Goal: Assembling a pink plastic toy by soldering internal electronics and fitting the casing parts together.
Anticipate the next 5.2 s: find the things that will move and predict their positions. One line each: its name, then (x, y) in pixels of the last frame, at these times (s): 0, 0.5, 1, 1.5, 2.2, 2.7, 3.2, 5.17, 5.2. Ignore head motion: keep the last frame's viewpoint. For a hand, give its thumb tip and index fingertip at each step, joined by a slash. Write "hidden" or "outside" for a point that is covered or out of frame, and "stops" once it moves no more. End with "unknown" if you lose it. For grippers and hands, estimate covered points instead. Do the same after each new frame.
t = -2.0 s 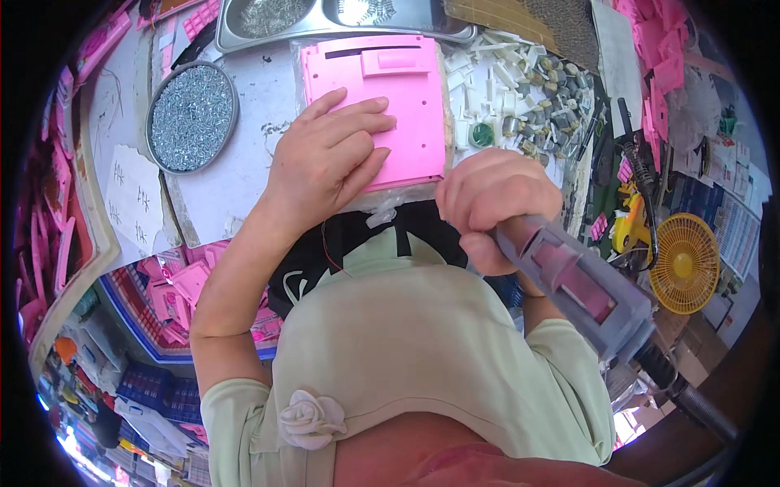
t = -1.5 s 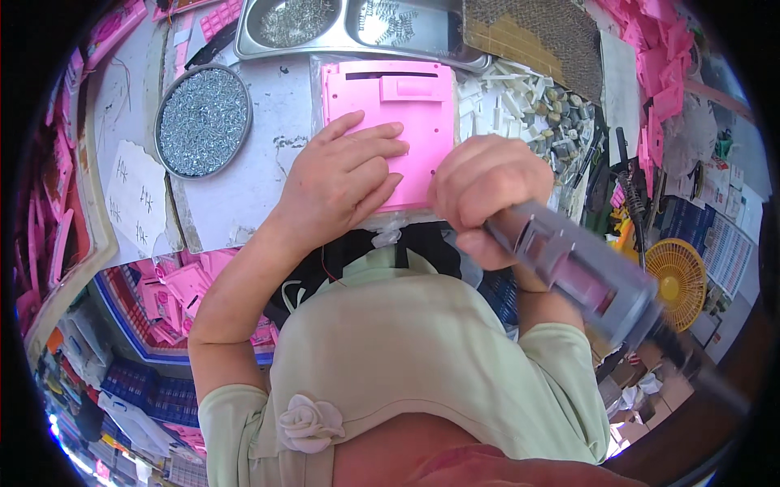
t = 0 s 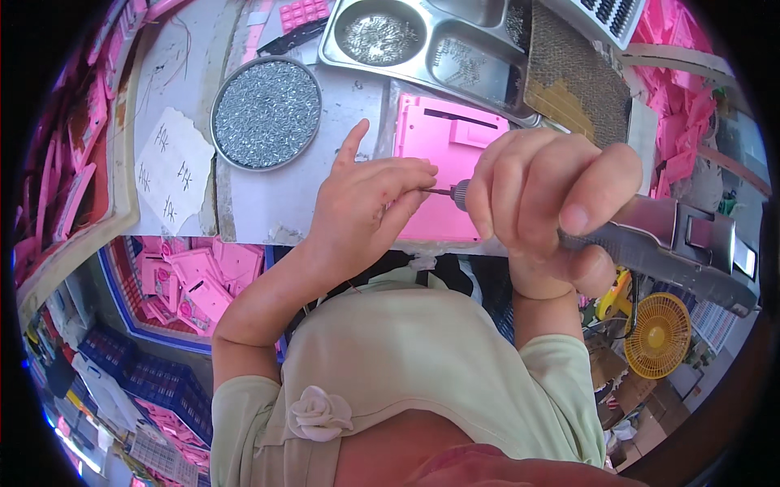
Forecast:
grey electric screwdriver: (634, 241) (616, 187) (538, 82) (551, 110) (575, 276) (519, 251) (560, 315) (665, 298) (668, 285)
closed pink toy case: (446, 164) (446, 164) (446, 164) (446, 164) (446, 164) (446, 164) (446, 164) (452, 182) (454, 181)
left hand: (419, 193)/(423, 185) (358, 131)/(346, 114) (281, 111)/(276, 106) (315, 136)/(306, 133) (387, 204)/(382, 197) (370, 208)/(362, 202) (394, 225)/(383, 219) (442, 208)/(463, 188) (449, 208)/(471, 188)
right hand: (588, 299)/(578, 227) (524, 180)/(524, 113) (420, 80)/(433, 71) (421, 109)/(438, 96) (484, 279)/(471, 215) (374, 227)/(394, 212) (500, 332)/(472, 263) (610, 266)/(621, 222) (632, 244)/(644, 212)

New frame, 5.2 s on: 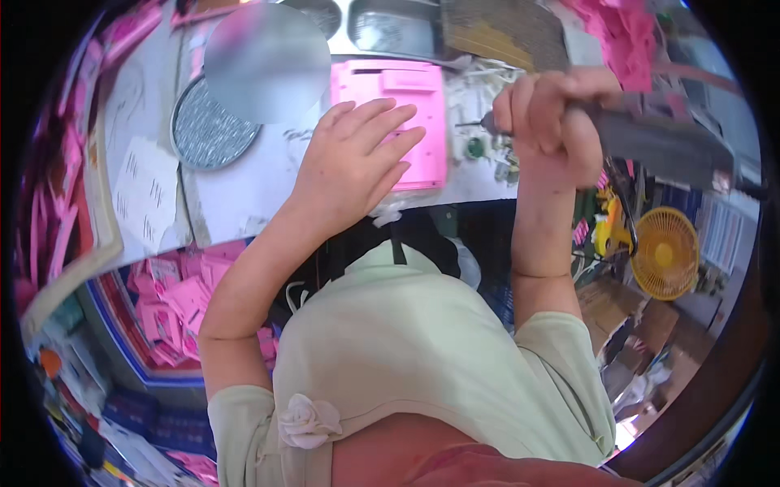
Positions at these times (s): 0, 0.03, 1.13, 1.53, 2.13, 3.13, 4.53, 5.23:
grey electric screwdriver: (628, 138) (635, 135) (662, 169) (644, 103) (629, 32) hidden hidden outside
closed pink toy case: (390, 125) (394, 125) (394, 130) (182, 322) hidden hidden hidden hidden
open pink toy casing with circuit board: hidden hidden outside outside outside (390, 132) (383, 131) (381, 128)
left hand: (393, 159)/(405, 133) (399, 158)/(414, 132) (391, 93)/(385, 66) (155, 311)/(143, 300) outside (352, 96)/(353, 62) (351, 247)/(342, 249) (343, 217)/(346, 202)
right hand: (553, 127)/(541, 79) (572, 108)/(568, 71) (569, 134)/(555, 80) (579, 92)/(566, 54) (570, 52)/(604, 19) (427, 108)/(435, 81) (362, 204)/(356, 173) outside

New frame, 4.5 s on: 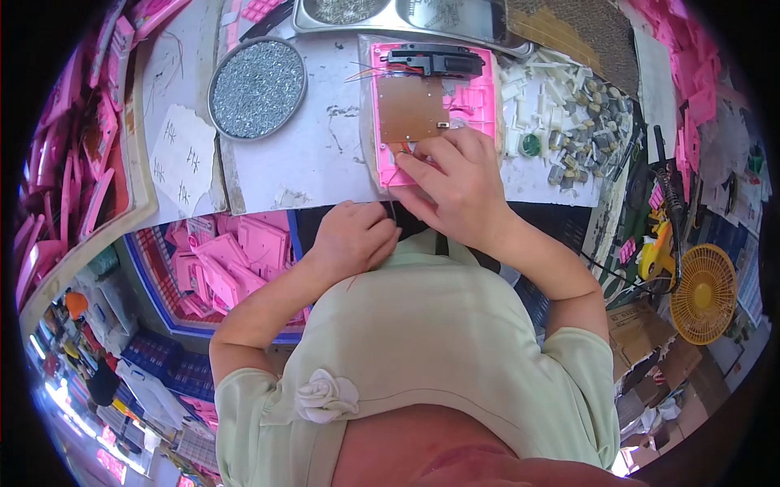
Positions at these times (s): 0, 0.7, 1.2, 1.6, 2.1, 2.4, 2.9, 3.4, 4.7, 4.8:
open pink toy casing with circuit board: (433, 116) (430, 114) (434, 114) (433, 114) (439, 116) (448, 116) (447, 120) (443, 117) (429, 118) (439, 117)
small round black speaker: hidden hidden hidden (483, 136) (457, 156) stops
left hand: (391, 230)/(381, 231) (385, 200)/(388, 185) (385, 200)/(386, 185) (384, 193)/(384, 181) (379, 189)/(383, 176) (364, 182)/(369, 171) (357, 174)/(364, 165) (361, 164)/(365, 157) (340, 177)/(345, 165) (345, 190)/(351, 171)
right hand: (406, 190)/(401, 157) outside unknown

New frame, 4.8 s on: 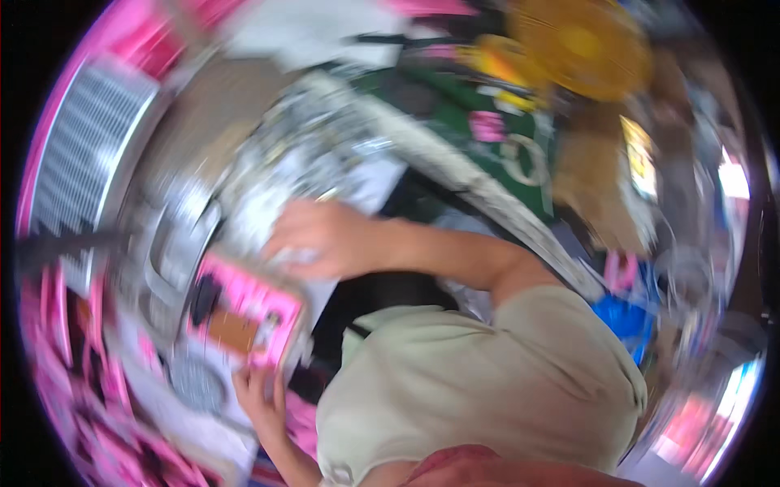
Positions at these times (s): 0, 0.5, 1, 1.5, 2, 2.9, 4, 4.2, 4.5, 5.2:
white plastic lever: hidden hidden hidden hidden (273, 333) (280, 300) (249, 302) (243, 312) stops
left hand: (280, 377)/(268, 368) (165, 317)/(163, 316) (159, 275)/(151, 268) (211, 347)/(205, 346) (283, 343)/(283, 328) (249, 303)/(249, 301) (233, 318)/(232, 314) stops
right hand: (290, 269)/(274, 258) (249, 230)/(239, 226) (267, 179)/(260, 171) (257, 203)/(255, 189) (295, 326)/(268, 319) (316, 293)/(286, 278) (279, 278)/(259, 274) (272, 287)/(256, 287) (271, 284)/(249, 284) (276, 282)/(254, 287)

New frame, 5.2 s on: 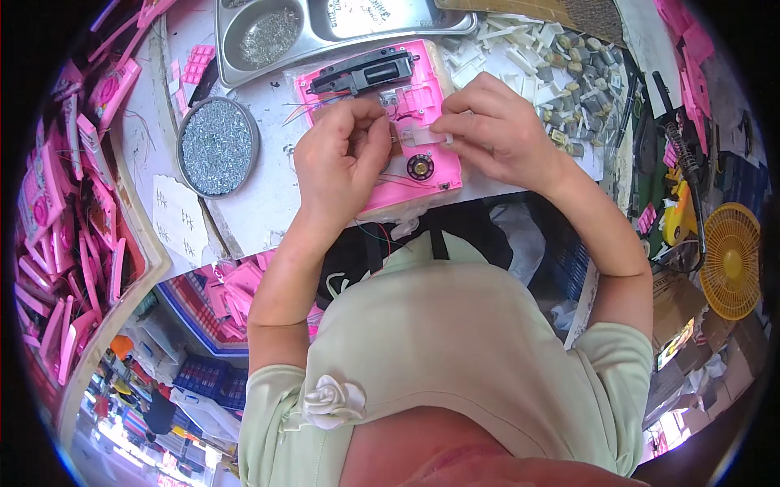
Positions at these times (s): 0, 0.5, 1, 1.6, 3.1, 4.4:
small metal motor: hidden hidden hidden hidden (557, 155) (560, 136)
left hand: (380, 120)/(379, 115) (378, 121)/(375, 116) (376, 123)/(373, 117) (405, 158)/(413, 131) outside outside
right hand: (454, 141)/(438, 122) (443, 144)/(433, 126) (444, 143)/(440, 127) (557, 67)/(554, 52) (556, 190)/(568, 176) (553, 166)/(554, 114)

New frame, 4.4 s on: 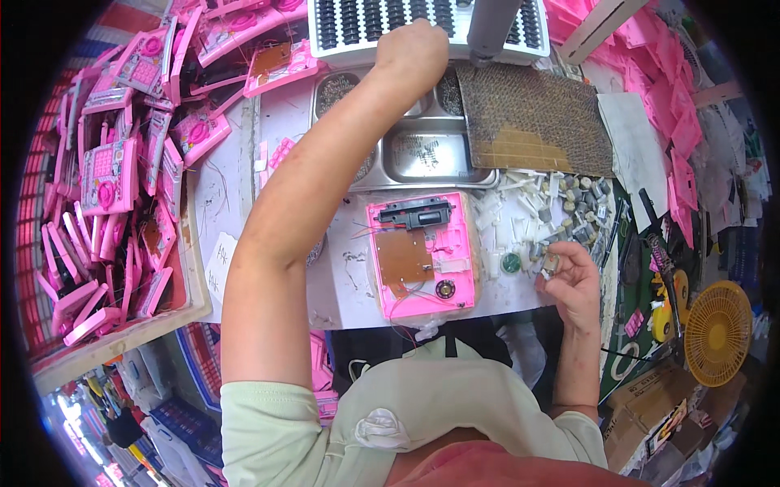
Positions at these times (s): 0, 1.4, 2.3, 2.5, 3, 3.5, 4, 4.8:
small metal motor: (551, 264) (522, 258) (466, 294) (467, 294) (465, 314) (465, 306) (508, 277) (455, 235)
left hand: (428, 52)/(431, 49) (382, 260)/(390, 249) (451, 310)/(449, 286) (451, 309)/(448, 286) (443, 312)/(444, 304) (432, 302)/(435, 295) (454, 258)/(452, 236) (407, 255)/(402, 241)
right hand: (543, 288)/(548, 247) (525, 269)/(521, 244) (467, 313)/(457, 279) (466, 311)/(460, 275) (458, 324)/(457, 303) (461, 315)/(463, 302) (502, 285)/(509, 265) (460, 242)/(462, 226)

